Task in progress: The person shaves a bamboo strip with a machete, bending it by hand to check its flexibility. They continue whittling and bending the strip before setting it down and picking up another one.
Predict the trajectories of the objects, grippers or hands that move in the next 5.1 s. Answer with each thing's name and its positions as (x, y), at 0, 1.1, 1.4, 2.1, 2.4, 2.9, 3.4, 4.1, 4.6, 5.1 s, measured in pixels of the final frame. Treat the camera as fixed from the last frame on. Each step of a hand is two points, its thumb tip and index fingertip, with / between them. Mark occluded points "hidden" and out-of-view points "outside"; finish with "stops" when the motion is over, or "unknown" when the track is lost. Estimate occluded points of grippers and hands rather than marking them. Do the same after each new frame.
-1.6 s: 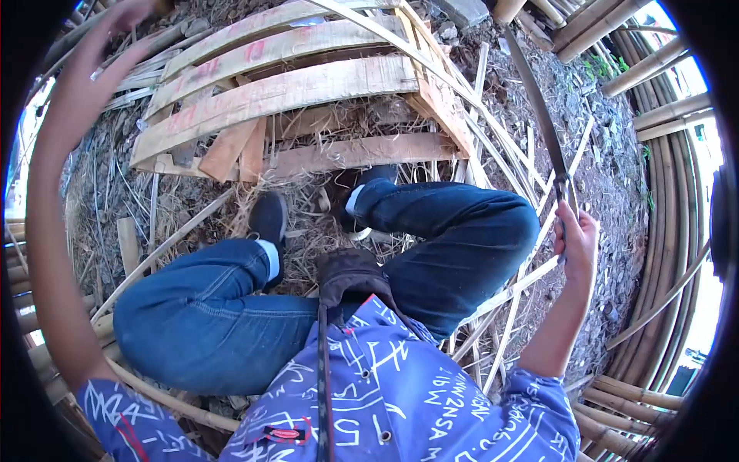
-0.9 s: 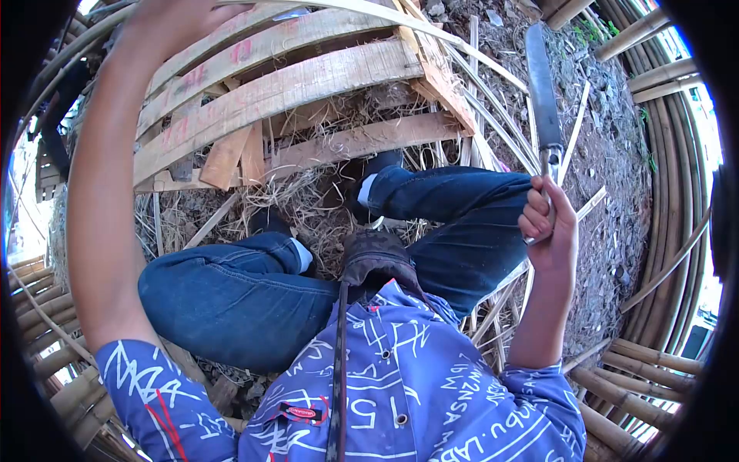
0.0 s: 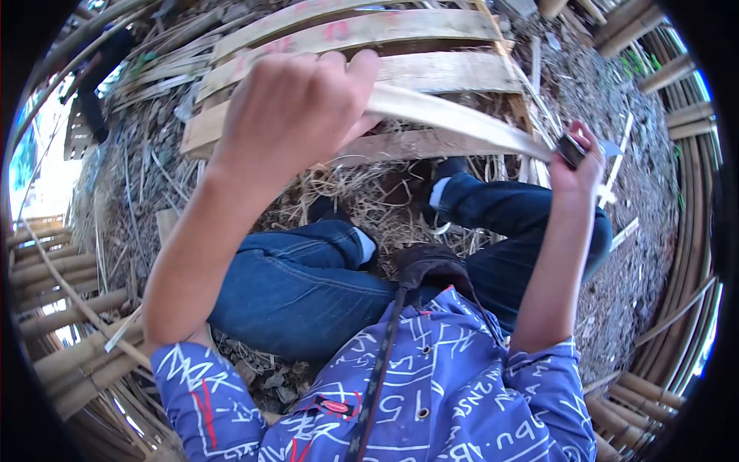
machete with dark handle: (589, 149) (590, 148) (579, 151) (530, 140) (544, 147) (596, 193) (615, 206) (619, 230) (610, 218) (614, 235)
flat pale bamboo strip: (445, 115) (457, 110) (422, 130) (419, 115) (428, 101) (435, 191) (464, 215) (471, 225) (456, 229) (435, 225)
left hand: (356, 113)/(350, 67) (339, 130)/(304, 109) (332, 145)/(287, 122) (274, 142)/(223, 121) (276, 135)/(222, 116) (341, 197)/(271, 166) (352, 218)/(281, 189) (363, 227)/(295, 187) (360, 239)/(276, 207) (352, 235)/(264, 214)
right hand: (583, 121)/(577, 119) (569, 127)/(570, 135) (529, 183)/(533, 185) (503, 223)/(513, 225) (521, 231)/(531, 231) (575, 280)/(584, 265) (585, 290)/(591, 285) (587, 290)/(590, 292) (577, 285)/(579, 289) (579, 281)/(580, 279)

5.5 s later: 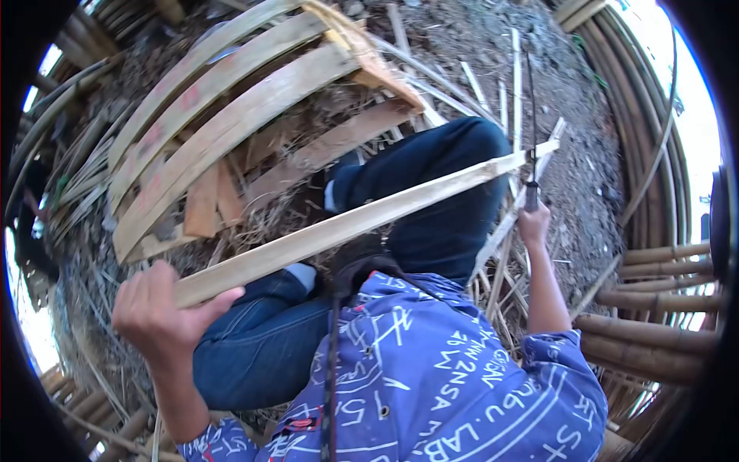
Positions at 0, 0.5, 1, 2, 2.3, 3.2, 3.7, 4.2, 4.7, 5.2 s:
machete with dark handle: (533, 136) (533, 126) (522, 140) (539, 134) (529, 126) (561, 174) (556, 159) (555, 158) (549, 161) (559, 94)
flat pale bamboo strip: (358, 222) (351, 223) (360, 221) (338, 221) (359, 210) (349, 200) (401, 273) (409, 302) (392, 255) (508, 31)
bamboo strip with a knot: hidden hidden hidden hidden hidden hidden hidden hidden (133, 345) (99, 380)
left hand: (245, 292)/(171, 294) (233, 278)/(162, 285) (236, 283)/(167, 283) (229, 281)/(162, 289) (226, 281)/(157, 281) (89, 216)/(81, 203) (189, 346)/(171, 359) (181, 325)/(188, 347) (162, 374)/(177, 378) (150, 426)/(155, 425)
right hand: (525, 207)/(525, 210) (512, 196)/(516, 202) (517, 215)/(520, 221) (503, 203)/(505, 207) (512, 193)/(513, 201) (534, 160)/(534, 165) (530, 155)/(523, 152) (529, 162)/(520, 156) (534, 149)/(528, 147) (567, 86)/(567, 87)

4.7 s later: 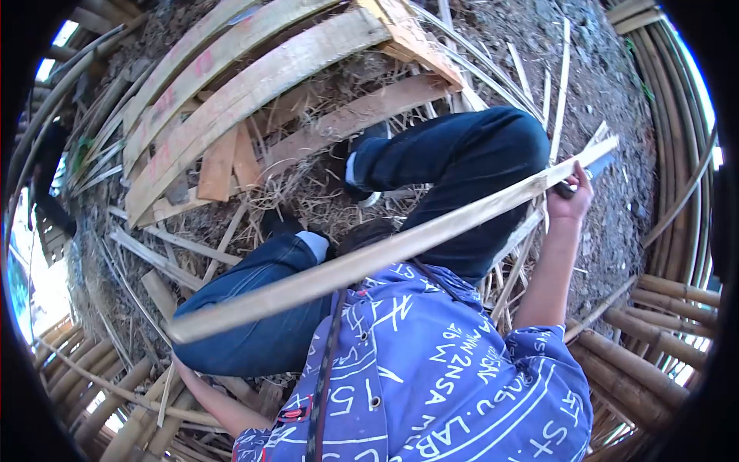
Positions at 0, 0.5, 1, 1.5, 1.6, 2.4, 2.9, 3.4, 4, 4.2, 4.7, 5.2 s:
machete with dark handle: (589, 173) (609, 101) (625, 114) (608, 155) (605, 162) (670, 202) (585, 100) (561, 99) (555, 62) (549, 71) (512, 96) (548, 121)
flat pale bamboo strip: (410, 243) (560, 24) (574, 42) (552, 92) (554, 100) (528, 86) stops
bamboo strip with a knot: (141, 306) (105, 341) (150, 268) (204, 187) (257, 168) (458, 116) (484, 169) (456, 179) (410, 170) (409, 174) (449, 178) (475, 171)
left hand: (167, 335)/(181, 339) (149, 386)/(155, 385) (218, 404)/(220, 411) (157, 404)/(151, 414) (137, 397)/(128, 408) (232, 268)/(220, 252) (290, 276)/(252, 263) (229, 235)/(214, 219) (328, 190)/(312, 163) (339, 210)/(299, 180) (353, 212)/(313, 201) (395, 211)/(351, 200)
right hand: (576, 157)/(570, 152) (618, 95)/(618, 96) (627, 109)/(626, 109) (615, 150)/(616, 148) (613, 157)/(613, 156) (622, 206)/(629, 207) (572, 188)/(573, 178) (558, 188)/(560, 175) (541, 171)/(547, 170) (531, 159)/(537, 168) (520, 190)/(525, 195) (545, 178)/(531, 207)

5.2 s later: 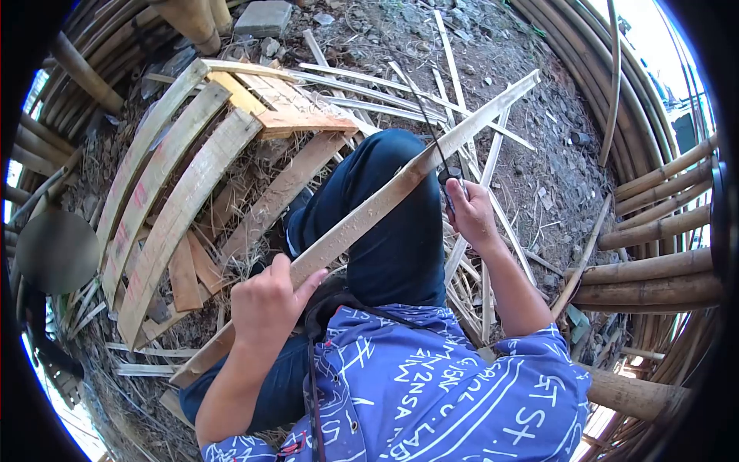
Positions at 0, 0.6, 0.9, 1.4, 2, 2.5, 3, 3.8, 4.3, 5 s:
machete with dark handle: (428, 125) (381, 112) (394, 104) (440, 87) (459, 84) (463, 80) (490, 82) (361, 88) (328, 111) (363, 79)
bamboo strip with a knot: (375, 208) (387, 204) (381, 204) (383, 206) (383, 222) (387, 241) (381, 239) (388, 192) (386, 203) (382, 202)
left hand: (323, 272)/(285, 277) (332, 272)/(291, 277) (335, 270)/(298, 272) (311, 297)/(269, 298) (283, 337)/(236, 339) (251, 371)/(205, 374) (243, 387)/(202, 382) (321, 296)/(274, 307) (319, 309)/(275, 315) (315, 320)/(268, 337)
right hand: (447, 177)/(452, 206) (455, 192)/(469, 195) (452, 191)/(463, 194) (470, 162)/(482, 170) (481, 144)/(492, 151) (483, 139)/(493, 144) (493, 130)/(500, 139) (440, 192)/(443, 192) (437, 183)/(441, 178) (451, 160)/(458, 163)

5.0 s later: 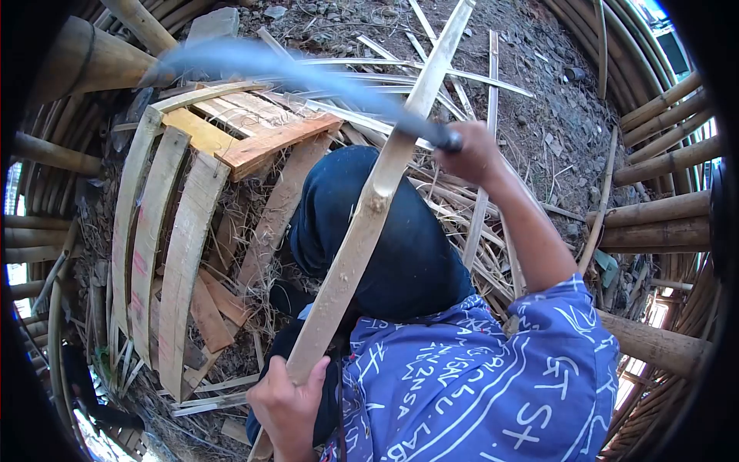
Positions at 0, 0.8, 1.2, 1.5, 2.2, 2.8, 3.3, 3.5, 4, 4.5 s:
machete with dark handle: (318, 81) (308, 88) (285, 114) (307, 65) (382, 30) (442, 36) (408, 40) (430, 47) (423, 52) (450, 48)
bamboo strip with a knot: (369, 219) (353, 206) (348, 200) (343, 198) (292, 192) (342, 188) (375, 221) (376, 223) (371, 216) (371, 219)
left hand: (328, 356)/(289, 380) (304, 374)/(287, 372) (288, 384)/(279, 371) (287, 391)/(278, 378) (264, 411)/(252, 390) (279, 428)/(254, 390) (293, 438)/(265, 401) (289, 438)/(262, 398) (286, 432)/(273, 397) (302, 438)/(275, 403)
right hand: (439, 146)/(447, 147) (435, 176)/(446, 172) (427, 154)/(432, 148) (429, 124)/(438, 124) (430, 97)/(435, 99) (460, 127)/(466, 132) (467, 133)/(470, 138) (467, 128)/(472, 132) (463, 141)/(465, 145) (459, 112)/(466, 119)

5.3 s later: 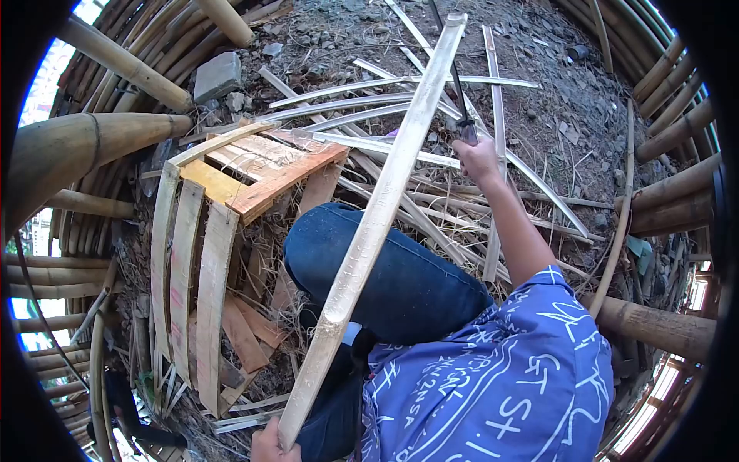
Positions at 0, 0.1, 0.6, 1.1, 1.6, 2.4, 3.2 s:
machete with dark handle: (454, 72) (463, 46) (525, 77) (298, 155) (292, 137) (450, 61) (379, 93)
bamboo strip with a knot: (372, 231) (391, 234) (367, 248) (370, 261) (366, 273) (376, 267) (365, 260)
left hand: (299, 442)/(287, 411) (300, 441)/(291, 414) (304, 429)/(277, 427) (290, 411)/(283, 402) (292, 414)/(291, 409) (279, 442)/(284, 434) (283, 447)/(275, 441)
right hand: (455, 141)/(459, 151) (456, 133)/(460, 144) (488, 130)/(488, 139) (442, 230)/(452, 228) (427, 210)/(435, 203) (474, 126)/(485, 130) (445, 167)/(459, 170)

